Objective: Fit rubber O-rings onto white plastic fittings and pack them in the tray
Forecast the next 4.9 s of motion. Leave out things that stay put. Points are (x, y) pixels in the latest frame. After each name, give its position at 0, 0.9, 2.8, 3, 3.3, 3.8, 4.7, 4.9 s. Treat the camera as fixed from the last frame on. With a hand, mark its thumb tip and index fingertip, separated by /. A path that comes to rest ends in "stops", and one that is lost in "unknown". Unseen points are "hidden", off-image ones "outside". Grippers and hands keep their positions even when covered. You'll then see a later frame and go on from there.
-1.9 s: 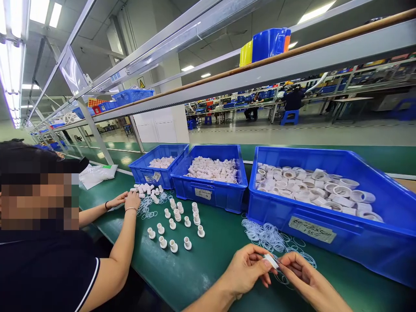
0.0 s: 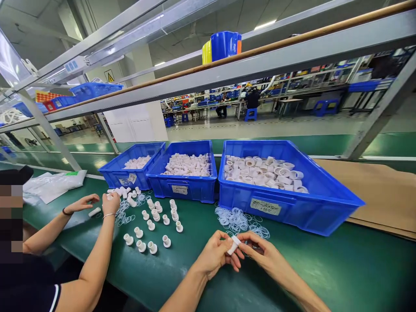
handful of white plastic fittings: hidden hidden (194, 159) (222, 221) (234, 259) (231, 249) (227, 245) (228, 246)
left hand: (231, 238)/(230, 242) (143, 212)/(138, 209) (202, 158)/(201, 158) (231, 213)/(229, 206) (245, 261)/(240, 246) (241, 245)/(238, 236) (237, 241)/(235, 235) (235, 238)/(233, 236)

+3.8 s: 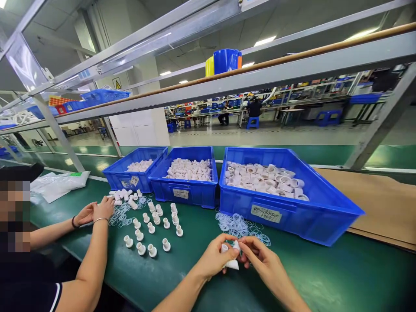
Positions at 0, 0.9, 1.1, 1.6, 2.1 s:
left hand: (241, 250)/(239, 242) (237, 246)/(235, 241) (235, 243)/(233, 242) (237, 246)/(233, 245) (233, 246)/(234, 250)
right hand: (241, 245)/(239, 245) (241, 246)/(239, 255) (240, 245)/(242, 254) (240, 244)/(238, 242) (245, 244)/(241, 247)

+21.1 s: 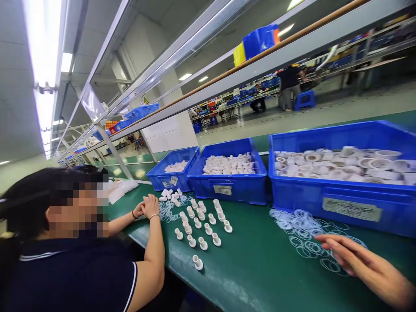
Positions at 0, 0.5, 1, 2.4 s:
white plastic fitting: hidden hidden (246, 254) (307, 251)
left hand: (163, 193)/(164, 189) (149, 196)/(156, 196) (171, 191)/(176, 190) (315, 254)/(310, 248)
right hand: (328, 242)/(321, 241) (330, 240)/(323, 241) (326, 257)/(319, 259) (318, 255)/(321, 268)

